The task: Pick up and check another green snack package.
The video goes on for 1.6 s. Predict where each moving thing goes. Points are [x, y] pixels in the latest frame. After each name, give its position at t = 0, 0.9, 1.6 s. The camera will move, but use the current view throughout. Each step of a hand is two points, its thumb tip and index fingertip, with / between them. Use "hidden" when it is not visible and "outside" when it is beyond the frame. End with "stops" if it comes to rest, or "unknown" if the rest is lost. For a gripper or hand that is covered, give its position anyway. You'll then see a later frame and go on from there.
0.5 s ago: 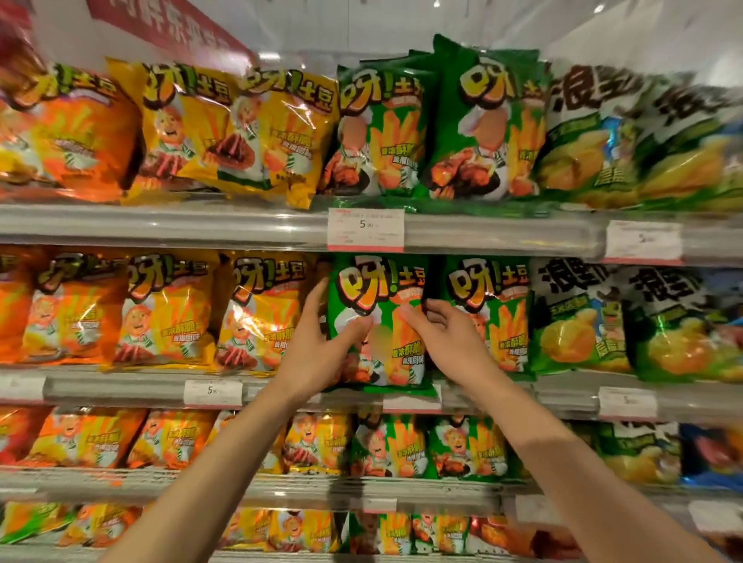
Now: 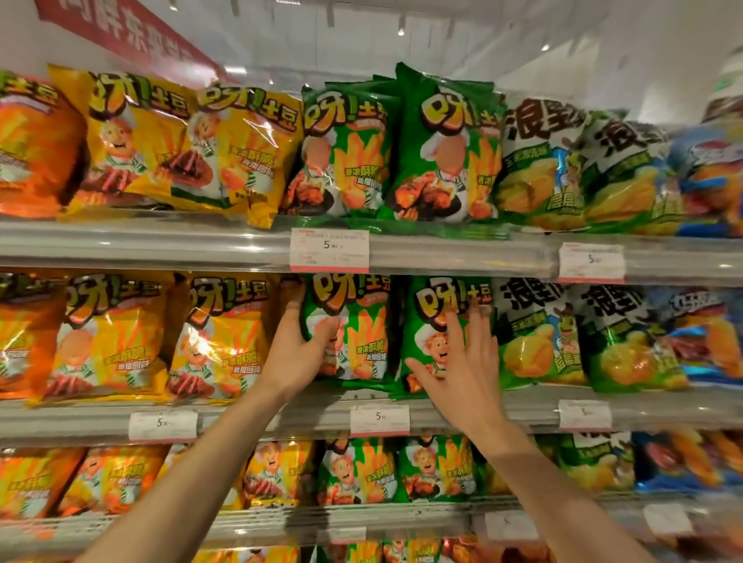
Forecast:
left hand: [331, 323]/[317, 299] [271, 346]/[242, 313] [308, 350]/[292, 310]

